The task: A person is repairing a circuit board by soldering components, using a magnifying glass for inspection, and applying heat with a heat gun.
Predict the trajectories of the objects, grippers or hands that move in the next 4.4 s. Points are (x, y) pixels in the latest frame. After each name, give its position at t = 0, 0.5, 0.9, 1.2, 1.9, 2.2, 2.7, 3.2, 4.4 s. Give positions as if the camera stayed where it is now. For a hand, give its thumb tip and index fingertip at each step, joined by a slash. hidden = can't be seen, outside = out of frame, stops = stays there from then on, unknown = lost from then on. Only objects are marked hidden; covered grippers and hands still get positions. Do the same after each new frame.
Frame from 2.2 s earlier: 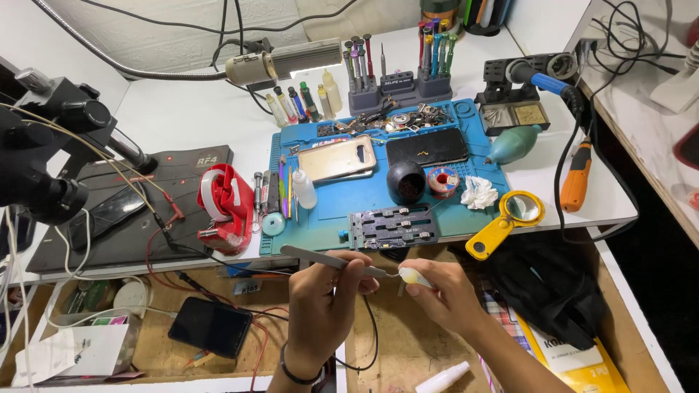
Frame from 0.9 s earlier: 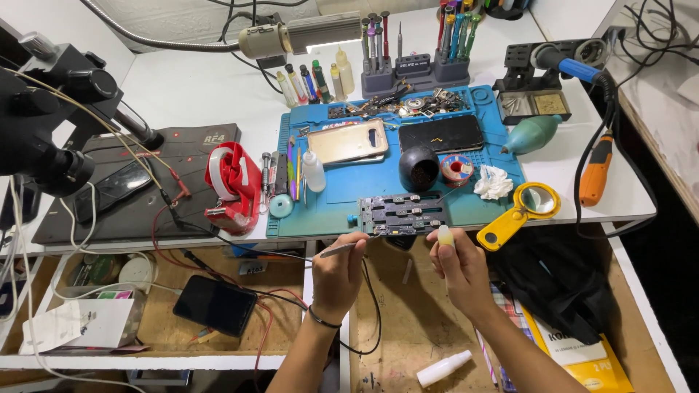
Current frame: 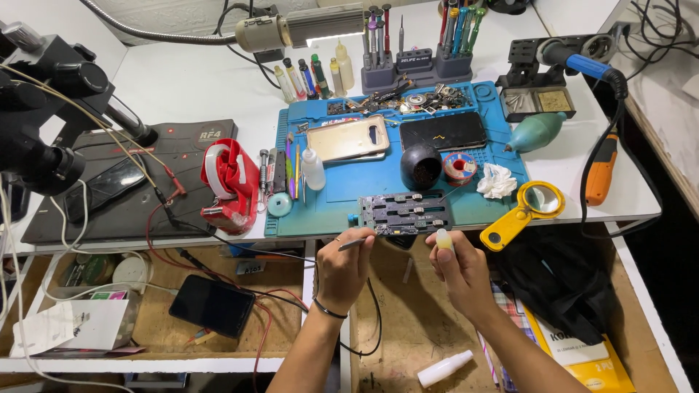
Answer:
curved metal tweezers: (355, 241) (357, 242) (329, 258) (353, 279) (434, 284) (425, 282) stops
yellow flux syringe: (444, 243) (443, 243) (434, 252) (458, 241) (467, 233) (454, 245) (449, 251) stops
left hand: (372, 237)/(376, 235) (374, 237)/(377, 235) (341, 255)/(358, 252) (375, 277)/(379, 266) (428, 295)/(411, 305) (421, 294)/(405, 305) stops
right hand: (445, 249)/(427, 245) (444, 249)/(426, 246) (420, 257)/(419, 242) (469, 225)/(447, 231) (484, 214)/(462, 222) (461, 234)/(442, 238) (452, 245)/(436, 248) stops

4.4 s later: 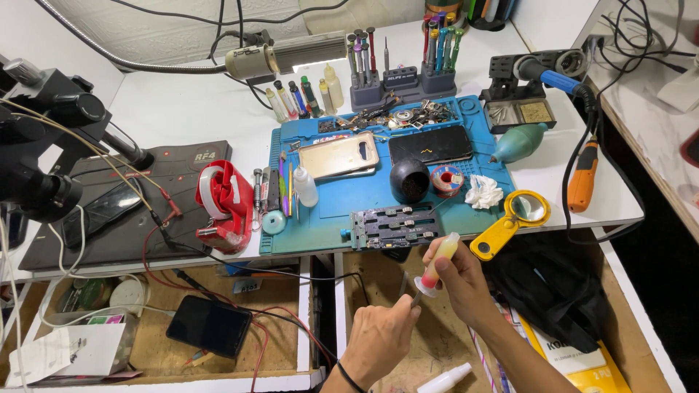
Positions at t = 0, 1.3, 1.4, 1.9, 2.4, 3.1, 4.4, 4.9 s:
curved metal tweezers: (417, 297) (352, 291) (353, 285) (358, 269) (357, 271) stops
yellow flux syringe: (439, 263) (432, 266) (428, 264) stops
left hand: (413, 308)/(401, 318) (370, 285)/(379, 265) (371, 282)/(381, 260) (374, 265)/(386, 256) (376, 266)/(387, 258) (370, 267)/(381, 259) stops
right hand: (439, 257)/(426, 261) (415, 269)/(414, 256) (414, 270)/(411, 251) stops

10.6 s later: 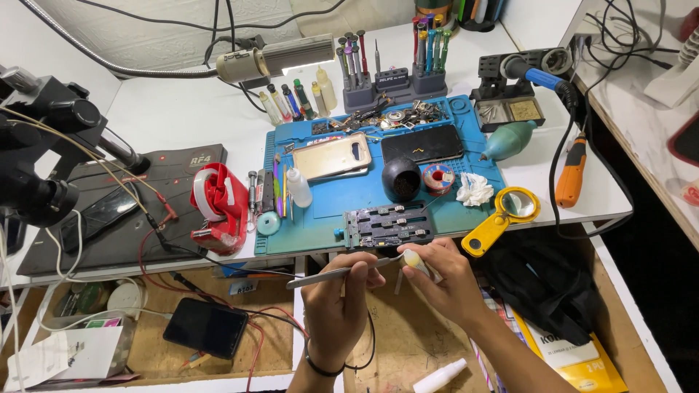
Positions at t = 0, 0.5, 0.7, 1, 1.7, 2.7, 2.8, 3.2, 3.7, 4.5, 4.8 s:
curved metal tweezers: (344, 272) (345, 270) (343, 272) (343, 275) (330, 268) (345, 271) (346, 270) (353, 272) (362, 279) (359, 274) (359, 274)
yellow flux syringe: (417, 262) (417, 262) (416, 262) (417, 262) (435, 245) (426, 254) stops
left hand: (358, 264)/(373, 259) (358, 264)/(373, 259) (357, 267)/(371, 260) (357, 268)/(372, 263) (339, 263)/(348, 256) (355, 259)/(359, 255) (356, 259)/(360, 255) (364, 261)/(363, 257) (373, 265)/(370, 263) stops
right hand: (404, 270)/(400, 250) (405, 270)/(400, 250) (404, 271)/(400, 249) (404, 271)/(400, 249) (427, 243)/(419, 238) (421, 251)/(417, 249) stops

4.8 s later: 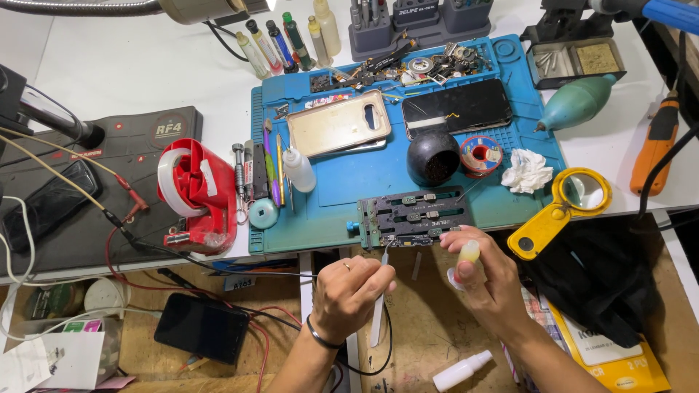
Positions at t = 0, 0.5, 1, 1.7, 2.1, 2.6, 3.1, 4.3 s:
curved metal tweezers: (380, 293) (379, 290) (378, 287) (379, 286) (379, 287) (378, 285) (374, 284) (365, 284)
left hand: (395, 276)/(393, 274) (392, 279)/(389, 275) (390, 275)/(388, 272) (392, 275)/(391, 272) (393, 277)/(391, 271) (391, 275)/(391, 268) (384, 271)/(385, 268) (377, 272)/(381, 266)

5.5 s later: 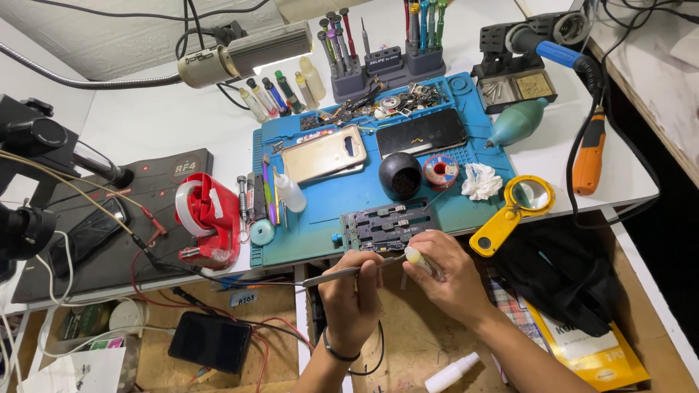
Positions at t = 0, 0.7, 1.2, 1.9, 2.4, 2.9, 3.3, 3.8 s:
curved metal tweezers: (351, 271) (348, 273) (313, 245) (312, 241) (313, 242) (316, 245) (320, 249) (319, 255)
left hand: (368, 261)/(381, 263) (361, 263)/(374, 262) (318, 241)/(334, 245) (318, 236)/(336, 243) (319, 237)/(337, 244) (324, 242)/(338, 248) (332, 247)/(342, 249) (330, 251)/(342, 254)

